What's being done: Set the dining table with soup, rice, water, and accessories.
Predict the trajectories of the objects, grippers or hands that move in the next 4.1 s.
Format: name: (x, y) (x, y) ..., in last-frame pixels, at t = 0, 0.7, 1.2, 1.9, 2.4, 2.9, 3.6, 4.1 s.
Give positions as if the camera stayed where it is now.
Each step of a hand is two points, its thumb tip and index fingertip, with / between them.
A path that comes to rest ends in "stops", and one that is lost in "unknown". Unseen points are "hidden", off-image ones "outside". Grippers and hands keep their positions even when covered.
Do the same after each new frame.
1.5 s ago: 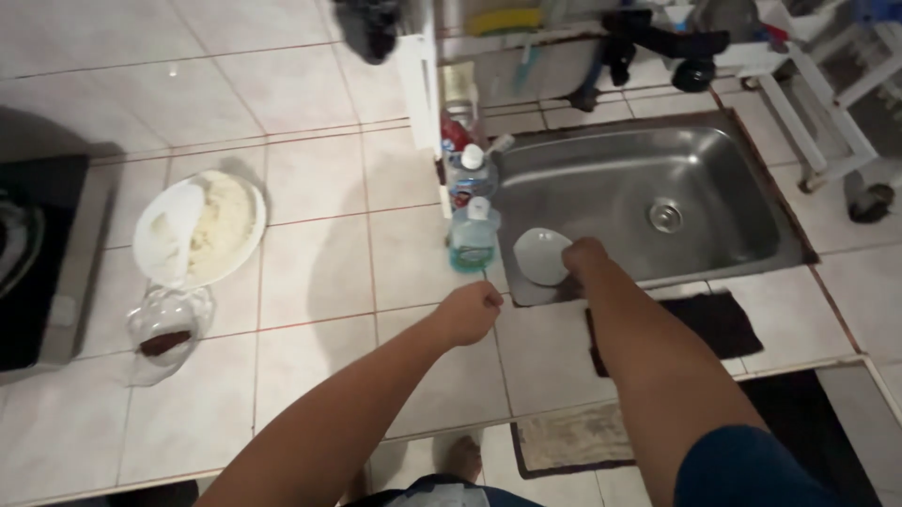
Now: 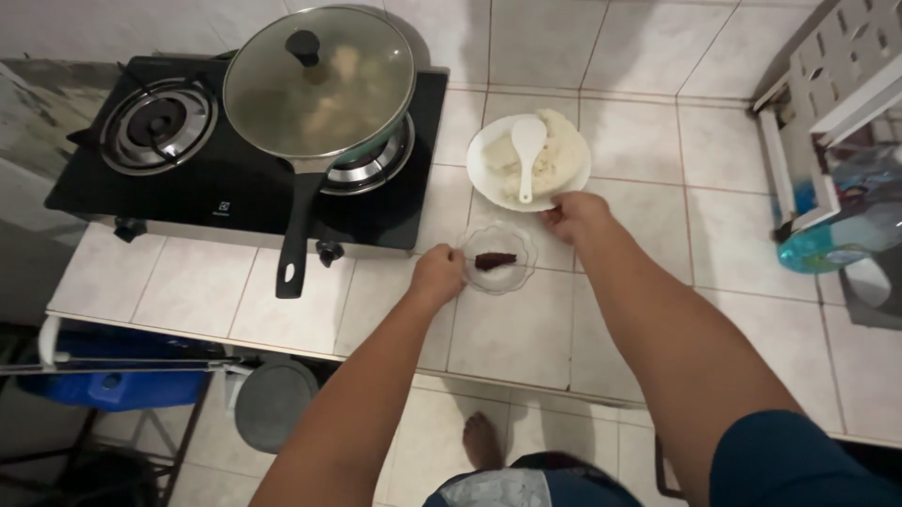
white plate of rice with paddle: (528, 161) (583, 227) (457, 398) outside hidden hidden hidden hidden
scalloped glass bowl with dark red food: (496, 258) (480, 306) outside outside hidden hidden hidden hidden
left hand: (462, 250)/(458, 265) (450, 325)/(450, 335) outside outside unknown
right hand: (555, 196)/(554, 190) (632, 247)/(622, 231) (533, 376)/(504, 343) outside outside unknown

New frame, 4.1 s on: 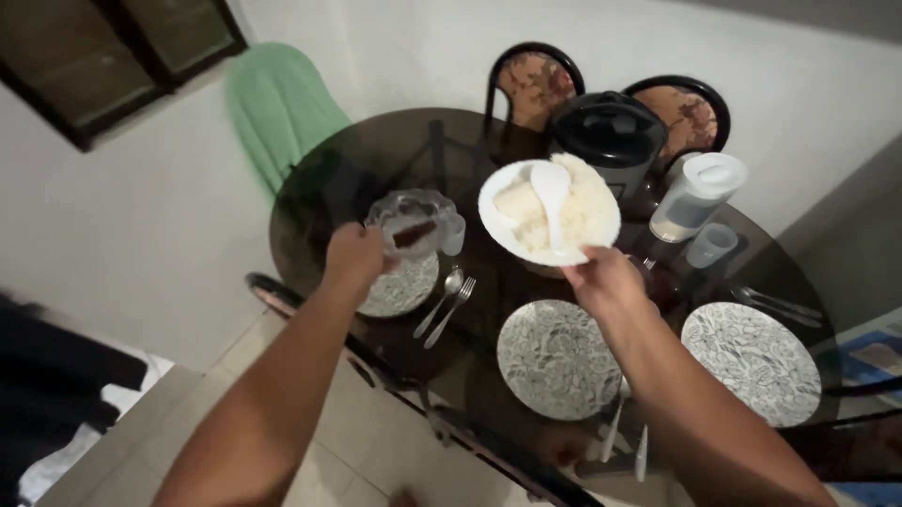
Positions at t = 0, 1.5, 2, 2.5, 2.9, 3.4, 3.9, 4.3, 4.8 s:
white plate of rice with paddle: (550, 211) (508, 190) stops
scalloped glass bowl with dark red food: (413, 225) (431, 195) (441, 200) stops
left hand: (375, 229)/(373, 230) (413, 198)/(414, 204) (425, 204)/(423, 210) (412, 181)/(402, 186) (420, 160)/(422, 169) (385, 245)/(380, 277) (370, 266)/(375, 279) (327, 226)/(326, 244) (295, 233)/(297, 252)
right hand: (586, 246)/(584, 230) (506, 201)/(513, 204) (509, 192)/(513, 197) (493, 184)/(496, 194) (493, 214)/(494, 209) (613, 417)/(615, 408) outside/(663, 504) (576, 486)/(613, 466) outside/(602, 503)

